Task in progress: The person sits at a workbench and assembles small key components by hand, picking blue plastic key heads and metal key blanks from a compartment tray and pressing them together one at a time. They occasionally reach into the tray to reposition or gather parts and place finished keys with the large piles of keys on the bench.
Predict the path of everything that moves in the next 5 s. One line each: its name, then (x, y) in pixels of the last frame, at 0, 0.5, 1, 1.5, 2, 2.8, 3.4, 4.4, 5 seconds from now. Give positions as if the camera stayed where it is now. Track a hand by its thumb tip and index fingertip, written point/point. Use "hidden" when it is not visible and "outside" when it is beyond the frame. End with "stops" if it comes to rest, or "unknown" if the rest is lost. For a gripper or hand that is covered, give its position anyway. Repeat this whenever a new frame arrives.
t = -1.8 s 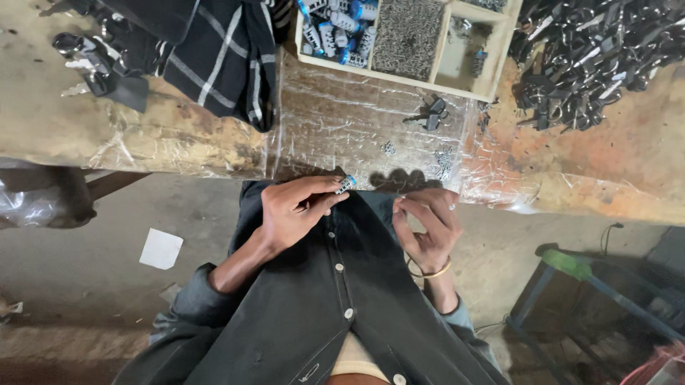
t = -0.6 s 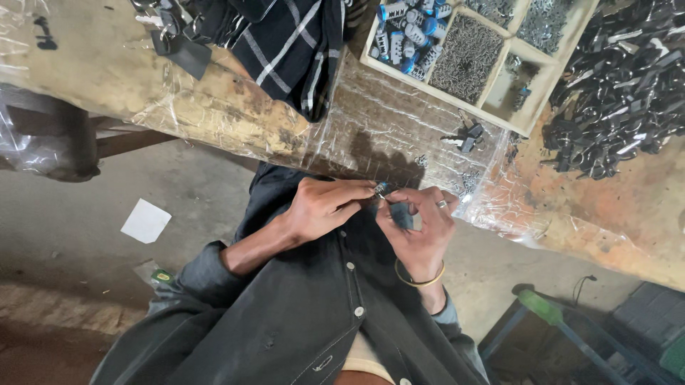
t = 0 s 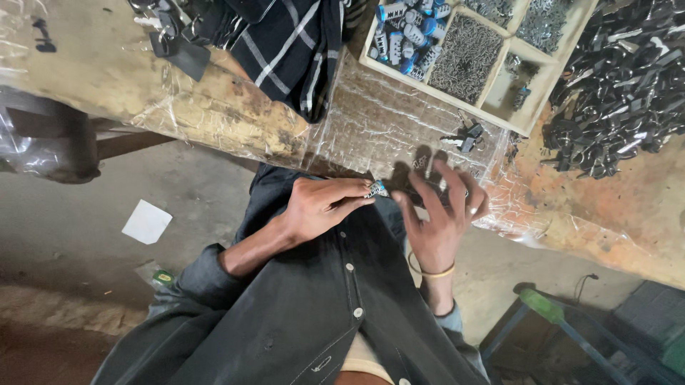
silver lock cylinder with blue cap: (377, 189) (364, 185) (371, 179) (377, 181) (384, 172) (381, 179) (375, 178) (369, 185) (371, 193)
left hand: (367, 201)/(364, 188) (356, 197)/(354, 183) (360, 192)/(359, 179) (367, 192)/(366, 183) (374, 186)/(375, 171) (374, 189)/(373, 176) (355, 190)/(366, 178) (356, 193)/(362, 163) (362, 202)/(374, 182)
right hand: (394, 194)/(416, 173) (390, 209)/(392, 200) (376, 192)/(384, 188) (390, 183)/(397, 173) outside (428, 171)/(430, 161) (374, 193)/(387, 176) (374, 206)/(385, 181) (378, 202)/(384, 184)

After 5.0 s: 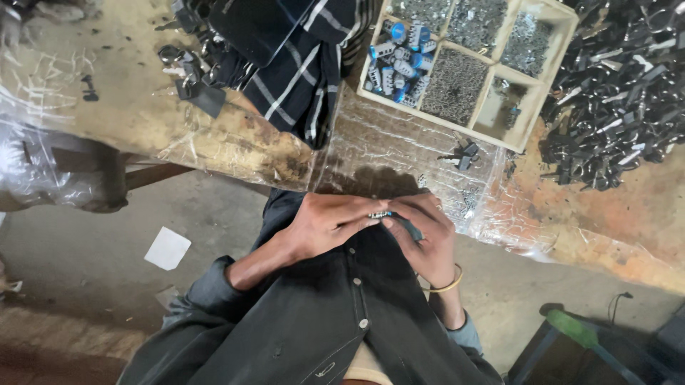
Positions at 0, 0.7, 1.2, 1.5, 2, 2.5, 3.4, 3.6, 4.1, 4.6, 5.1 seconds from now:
pair of black-headed keys: (463, 154) (450, 230) (418, 216) hidden hidden hidden hidden hidden hidden hidden hidden
clump of small silver lock wafers: hidden hidden hidden hidden hidden hidden hidden hidden hidden (453, 30) (477, 14)
left hand: (371, 223)/(381, 203) (371, 212)/(373, 195) (372, 215)/(373, 201) (380, 223)/(379, 207) (390, 217)/(390, 203) (385, 208)/(385, 197) (378, 203)/(379, 192) (375, 203)/(377, 193) (374, 204)/(376, 194) (375, 204)/(375, 193) (368, 187)/(375, 174)
right hand: (385, 223)/(390, 204) (444, 220)/(455, 209) (390, 219)/(389, 207) (515, 160)/(516, 154) (499, 128)/(502, 114) (482, 35)/outside (460, 44)/(446, 6) (471, 50)/(441, 6) (457, 51)/(440, 12) (461, 47)/(449, 19) (467, 30)/(460, 9)

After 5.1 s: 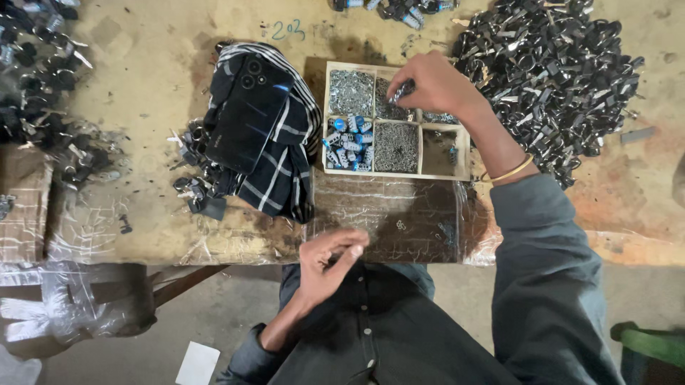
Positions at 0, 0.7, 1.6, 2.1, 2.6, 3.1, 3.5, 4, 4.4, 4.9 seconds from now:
clump of small silver lock wafers: (400, 93) (407, 189) (386, 236) (390, 235) stops
left hand: (357, 247)/(360, 234) (353, 225)/(363, 191) (367, 238)/(391, 197) (356, 237)/(387, 202) (329, 232)/(364, 198) (329, 241)/(362, 206) (359, 254)/(380, 209) (335, 247)/(359, 203) (344, 250)/(370, 206) (354, 241)/(373, 201)
right hand: (398, 106)/(387, 94) (410, 194)/(397, 184) (396, 252)/(388, 235) (410, 249)/(399, 233) (373, 268)/(379, 230) (362, 286)/(377, 231) (386, 270)/(401, 228) (380, 286)/(389, 246) (405, 269)/(403, 260) (431, 127)/(414, 117)

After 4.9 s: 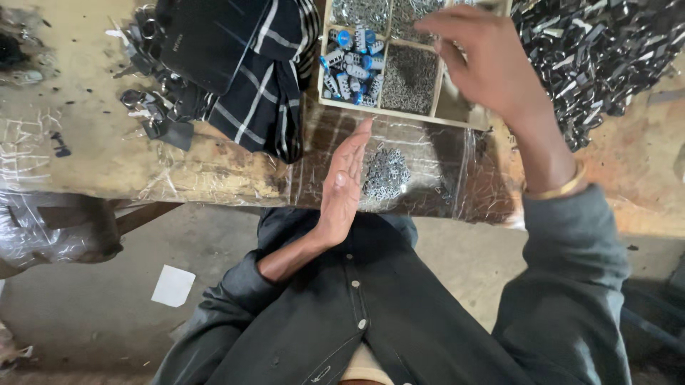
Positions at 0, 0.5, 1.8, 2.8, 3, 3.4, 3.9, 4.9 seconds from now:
left hand: (341, 177)/(365, 134) (342, 175)/(370, 140) (337, 171)/(366, 136) (337, 180)/(380, 134) stops
right hand: (444, 50)/(427, 33) (434, 46)/(406, 11) unknown

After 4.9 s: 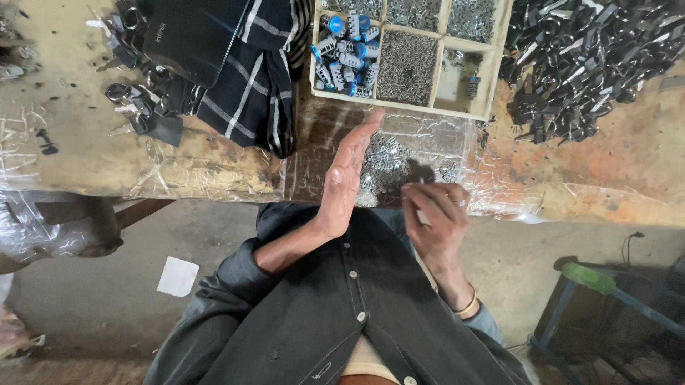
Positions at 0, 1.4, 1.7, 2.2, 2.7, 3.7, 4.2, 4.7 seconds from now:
clump of small silver lock wafers: hidden hidden hidden outside outside outside (348, 121) (344, 149)
left hand: (335, 172)/(377, 123) (304, 135)/(327, 113) (301, 135)/(327, 114) (286, 143)/(318, 126) (276, 145)/(313, 128) (259, 145)/(302, 116) (284, 170)/(304, 112) (277, 130)/(293, 75)
right hand: (406, 194)/(406, 185) outside outside outside outside outside (348, 136)/(332, 123) (350, 163)/(327, 153)

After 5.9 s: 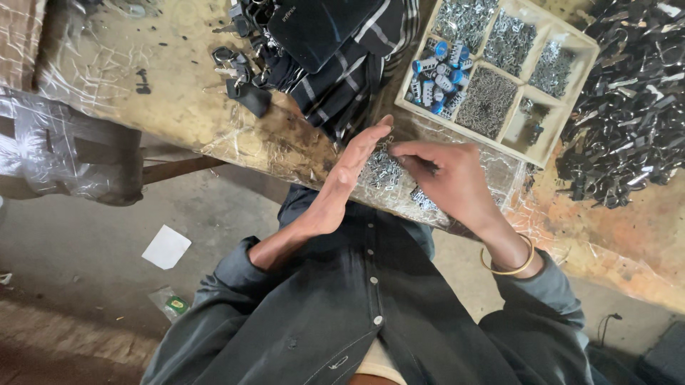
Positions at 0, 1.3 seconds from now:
left hand: (342, 173)/(385, 126) (323, 219)/(358, 154)
right hand: (406, 162)/(396, 148) (350, 219)/(377, 163)

